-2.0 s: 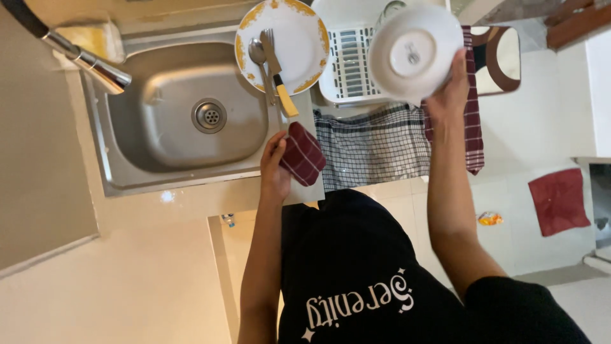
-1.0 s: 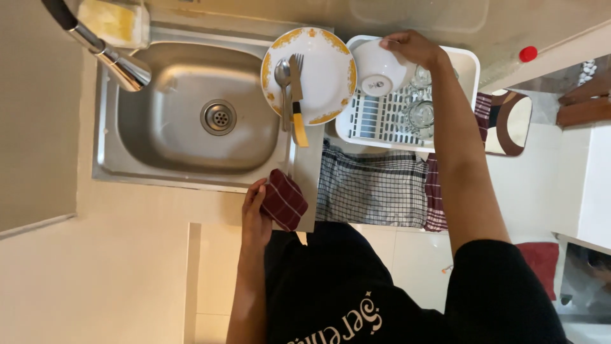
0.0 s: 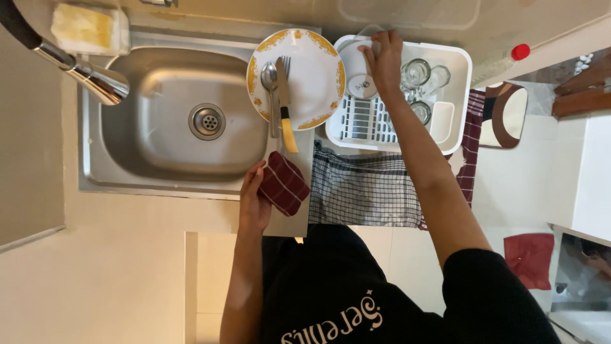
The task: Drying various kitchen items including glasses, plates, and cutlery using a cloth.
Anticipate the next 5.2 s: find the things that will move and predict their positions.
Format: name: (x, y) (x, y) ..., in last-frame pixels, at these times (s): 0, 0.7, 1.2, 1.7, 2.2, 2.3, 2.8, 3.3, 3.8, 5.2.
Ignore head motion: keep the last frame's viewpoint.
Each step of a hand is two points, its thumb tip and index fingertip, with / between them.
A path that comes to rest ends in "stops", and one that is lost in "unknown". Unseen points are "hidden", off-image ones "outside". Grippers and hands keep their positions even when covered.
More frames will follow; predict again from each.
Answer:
folded maroon checked cloth: (284, 183) (280, 185) (291, 170) (348, 164) (351, 199) (352, 198) (346, 167) (340, 174) (359, 177) (394, 166)
yellow-handled knife: (284, 107) (284, 107) (284, 107) (284, 107) (285, 102) (286, 107) (341, 151) (358, 164) (366, 152) (361, 173)
left hand: (257, 171)/(263, 162) (253, 173)/(260, 163) (256, 155)/(273, 148) (298, 135)/(276, 126) (291, 130)/(276, 121) (288, 131)/(280, 126) (318, 187)/(327, 183) (323, 205)/(326, 199) (330, 197)/(333, 186) (330, 208)/(330, 200)
right hand: (359, 48)/(374, 37) (364, 58)/(376, 38) (312, 142)/(306, 123) (353, 177)/(352, 165) (369, 205)/(363, 193) (374, 203)/(364, 190) (373, 177)/(355, 165) (355, 166)/(347, 163) (382, 177)/(361, 166) (393, 156)/(397, 143)

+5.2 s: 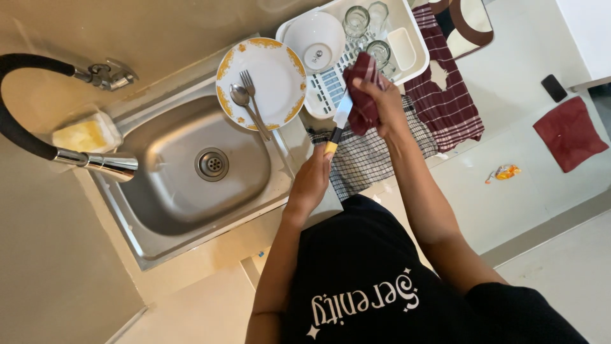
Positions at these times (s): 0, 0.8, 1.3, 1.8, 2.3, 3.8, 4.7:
folded maroon checked cloth: (364, 92) (327, 127) (333, 127) (326, 132) (327, 139) (323, 154) (317, 124)
yellow-handled knife: (342, 115) (332, 90) (323, 91) (327, 106) (337, 104) (398, 69) (395, 76)
metal fork: (254, 101) (254, 101) (254, 101) (254, 101) (254, 101) (254, 101) (238, 94)
left hand: (330, 154)/(328, 150) (324, 137)/(320, 130) (313, 146)/(305, 134) (331, 145)/(313, 126) (337, 149)/(317, 129) (318, 150)/(306, 144) (259, 109)/(248, 110)
right hand: (358, 82)/(357, 73) (329, 126)/(323, 116) (346, 119)/(333, 115) (348, 120)/(354, 106) (338, 139)/(337, 127) (404, 60)/(413, 59) (332, 110)/(318, 109)

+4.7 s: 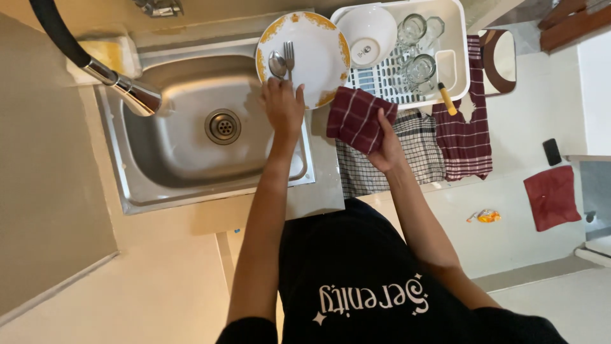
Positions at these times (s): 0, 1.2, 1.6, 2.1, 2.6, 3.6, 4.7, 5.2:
folded maroon checked cloth: (359, 119) (366, 91) (353, 103) (372, 116) (357, 126) (364, 142) (359, 148) (342, 136)
metal fork: (289, 67) (371, 94) (366, 101) (362, 111) (365, 123) (373, 106) (474, 72) (453, 63)
left hand: (303, 88)/(291, 87) (365, 111)/(358, 119) (353, 128)/(350, 133) (356, 131)/(352, 138) (351, 112)/(340, 108) (353, 118)/(354, 110) (368, 154)/(359, 133) (346, 138)/(334, 121)
right hand: (381, 110)/(362, 105) (420, 86)/(377, 88) (359, 97)/(355, 92) (398, 99)/(365, 104) (365, 117)/(357, 114) (371, 134)/(365, 130) (474, 82)/(478, 86) (450, 66)/(457, 59)

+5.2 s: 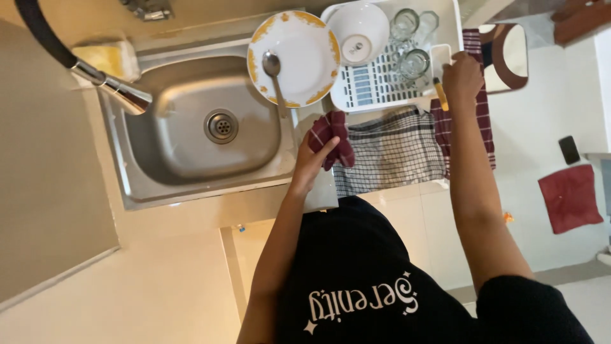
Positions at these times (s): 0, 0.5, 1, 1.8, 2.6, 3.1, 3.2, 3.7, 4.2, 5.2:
folded maroon checked cloth: (333, 138) (334, 131) (348, 139) (344, 146) (353, 118) (333, 89) (333, 90) (343, 102) (353, 104) (357, 93)
metal spoon: (276, 81) (276, 81) (265, 76) (272, 76) (296, 102) (315, 113) (314, 113) (274, 86) (271, 78) (269, 86)
metal spoon: hidden hidden hidden (266, 82) (266, 82) (266, 82) (266, 82) (266, 82) (266, 82) (331, 125)
left hand: (337, 139)/(326, 123) (316, 112)/(309, 101) (275, 90)/(265, 89) (268, 88)/(269, 84) (290, 122)/(290, 112) (309, 136)/(312, 129) (307, 134)/(310, 128) (270, 99)/(268, 98) (266, 91)/(262, 91) (326, 143)/(328, 141)
right hand: (446, 65)/(454, 58) (345, 124)/(340, 120) (365, 131)/(359, 129) (360, 141)/(353, 138) (372, 115)/(361, 111) (361, 105)/(350, 83) (359, 105)/(350, 82) (372, 109)/(353, 98) (380, 114)/(362, 107) (355, 94)/(365, 81)

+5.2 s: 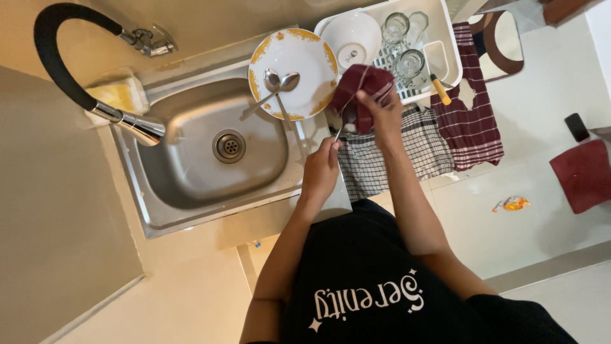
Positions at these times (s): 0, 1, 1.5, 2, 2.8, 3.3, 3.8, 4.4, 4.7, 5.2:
folded maroon checked cloth: (362, 94) (360, 100) (368, 106) (375, 97) (358, 102) (359, 106) (368, 98) (364, 95) (358, 92) (335, 123)
metal spoon: (343, 124) (356, 128) (364, 127) (364, 125) (350, 123) (353, 125) (353, 125) (346, 126) (343, 126) (339, 109)
left hand: (338, 144)/(339, 143) (349, 142)/(352, 137) (355, 139)/(356, 134) (354, 140)/(358, 138) (345, 137)/(347, 134) (349, 139)/(350, 134) (347, 143)/(351, 141) (341, 140)/(347, 140) (342, 142)/(347, 141) (328, 144)/(333, 138)
right hand: (360, 95)/(368, 82) (360, 102)/(368, 86) (372, 102)/(374, 96) (374, 98)/(381, 87) (356, 98)/(356, 89) (362, 100)/(359, 94) (364, 94)/(365, 85) (352, 98)/(354, 84) (353, 87)/(352, 79) (333, 124)/(329, 115)

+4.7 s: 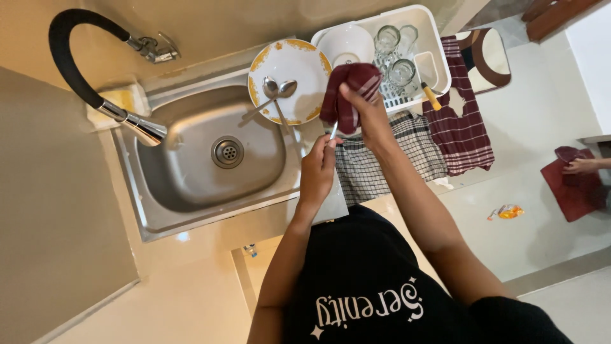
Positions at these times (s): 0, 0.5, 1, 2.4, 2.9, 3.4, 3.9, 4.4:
folded maroon checked cloth: (349, 94) (328, 125) (332, 138) (346, 114) (381, 107) (339, 142) (352, 146) (333, 153)
metal spoon: (336, 124) (332, 109) (324, 118) (337, 135) (322, 138) (316, 125) (355, 115) (433, 81)
left hand: (335, 142)/(340, 141) (322, 145)/(326, 139) (317, 115)/(314, 111) (337, 151)/(340, 153) (322, 152)/(329, 158) (322, 141)/(331, 143) (343, 143)/(348, 141) (327, 153)/(321, 141)
right hand: (345, 89)/(344, 82) (327, 125)/(322, 118) (325, 135)/(323, 130) (339, 118)/(345, 100) (384, 101)/(383, 97) (371, 130)/(385, 127) (375, 153)/(368, 148) (444, 87)/(443, 91)

